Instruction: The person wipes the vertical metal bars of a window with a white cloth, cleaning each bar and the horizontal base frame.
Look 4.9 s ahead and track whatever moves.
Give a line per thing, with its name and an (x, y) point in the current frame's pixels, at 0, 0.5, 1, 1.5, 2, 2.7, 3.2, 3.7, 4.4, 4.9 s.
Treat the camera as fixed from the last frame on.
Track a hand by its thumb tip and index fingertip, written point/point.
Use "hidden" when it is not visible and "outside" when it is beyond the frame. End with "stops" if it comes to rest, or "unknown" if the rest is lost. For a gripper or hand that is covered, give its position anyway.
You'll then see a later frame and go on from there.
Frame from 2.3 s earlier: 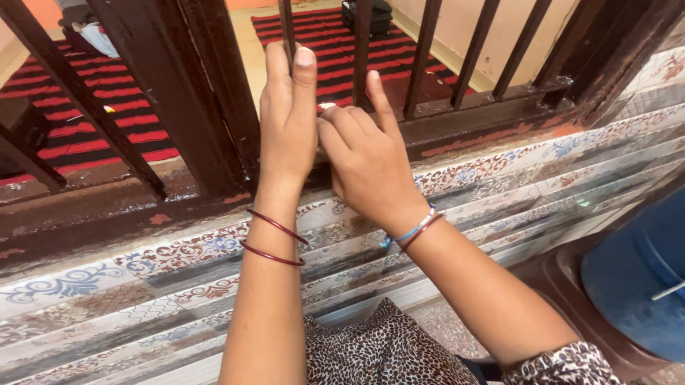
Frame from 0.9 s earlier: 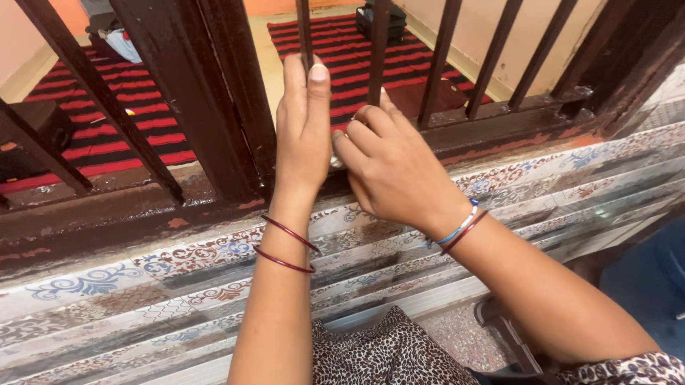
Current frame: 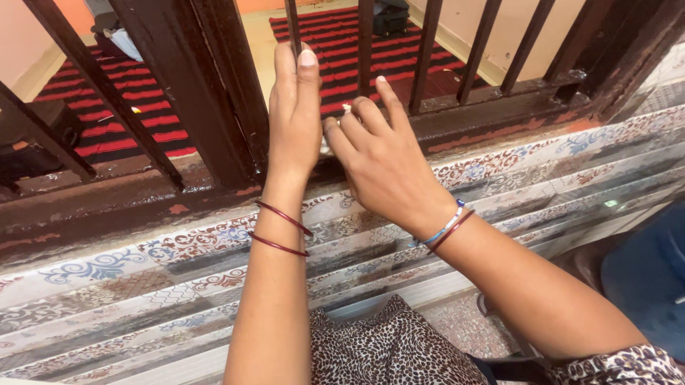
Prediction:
small white cloth: (325, 144) (375, 109) (368, 118) (398, 93) (427, 37) (416, 90) (486, 29) (478, 56) (469, 86) (553, 15)
right hand: (346, 150)/(332, 118) (402, 112)/(387, 95) (373, 130)/(372, 103) (407, 118)/(390, 100) (443, 32)/outside (423, 126)/(401, 103) (506, 75)/(491, 44) (529, 8)/(534, 7) (467, 112)/(461, 94) (582, 58)/(584, 42)

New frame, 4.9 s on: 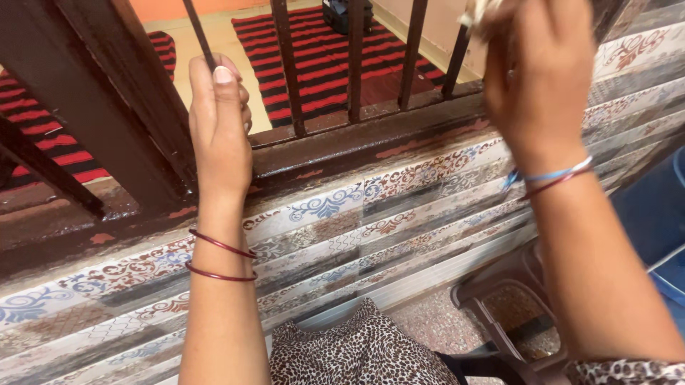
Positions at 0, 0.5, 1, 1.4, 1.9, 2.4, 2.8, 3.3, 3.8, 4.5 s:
small white cloth: (477, 13) (465, 31) (455, 47) (448, 82) (473, 62) (499, 42) (488, 72) (326, 94) (200, 46) (239, 106)
left hand: (218, 66)/(235, 79) (216, 63)/(234, 83) (222, 68)/(239, 85) (219, 69)/(237, 87) (214, 68)/(234, 85) (217, 74)/(236, 89) (215, 69)/(234, 84) (214, 68)/(233, 77) (218, 75)/(235, 66) (202, 85)/(254, 77)
right hand: (510, 53)/(508, 38) (514, 9)/(516, 7) (460, 69)/(455, 65) (451, 107)/(446, 95) (544, 22)/(555, 19) (505, 76)/(496, 62) (488, 94)/(484, 84) (357, 126)/(335, 102) (226, 70)/(217, 60) (254, 142)/(246, 127)

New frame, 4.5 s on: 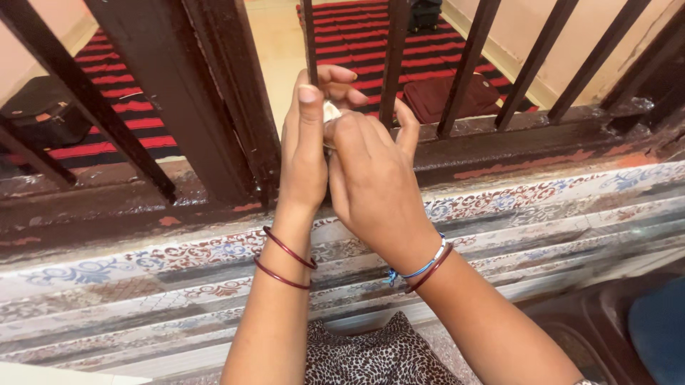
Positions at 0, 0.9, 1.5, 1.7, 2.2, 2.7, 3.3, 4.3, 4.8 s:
small white cloth: (331, 112) (399, 131) (400, 123) (408, 127) (430, 136) hidden hidden hidden hidden
left hand: (303, 88)/(347, 81) (307, 87)/(353, 96) (356, 126)/(295, 63) (380, 168)/(400, 116) (411, 156)/(419, 120) (417, 141)/(414, 136) (418, 142)/(421, 136) (483, 143)/(484, 123) (480, 165)/(490, 147)
right hand: (337, 151)/(335, 135) (414, 134)/(411, 113) (412, 147)/(404, 126) (406, 145)/(416, 115) (448, 231)/(457, 194) (485, 179)/(514, 141) (481, 137)/(487, 137) (476, 143)/(477, 142) (488, 145)/(489, 142)

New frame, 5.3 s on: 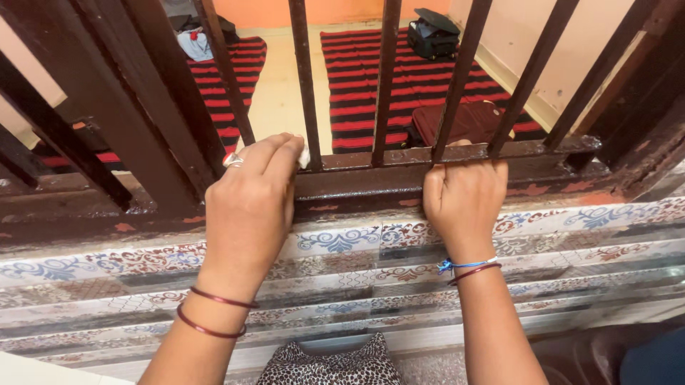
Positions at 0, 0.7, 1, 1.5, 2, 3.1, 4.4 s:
small white cloth: (303, 156) (317, 186) (364, 182) (368, 160) (403, 197) hidden (398, 154)
left hand: (288, 164)/(298, 143) (292, 200)/(309, 181) (347, 187)/(359, 167) (348, 174)/(358, 148) (383, 206)/(400, 183) (451, 304)/(468, 281) (416, 193)/(420, 185)

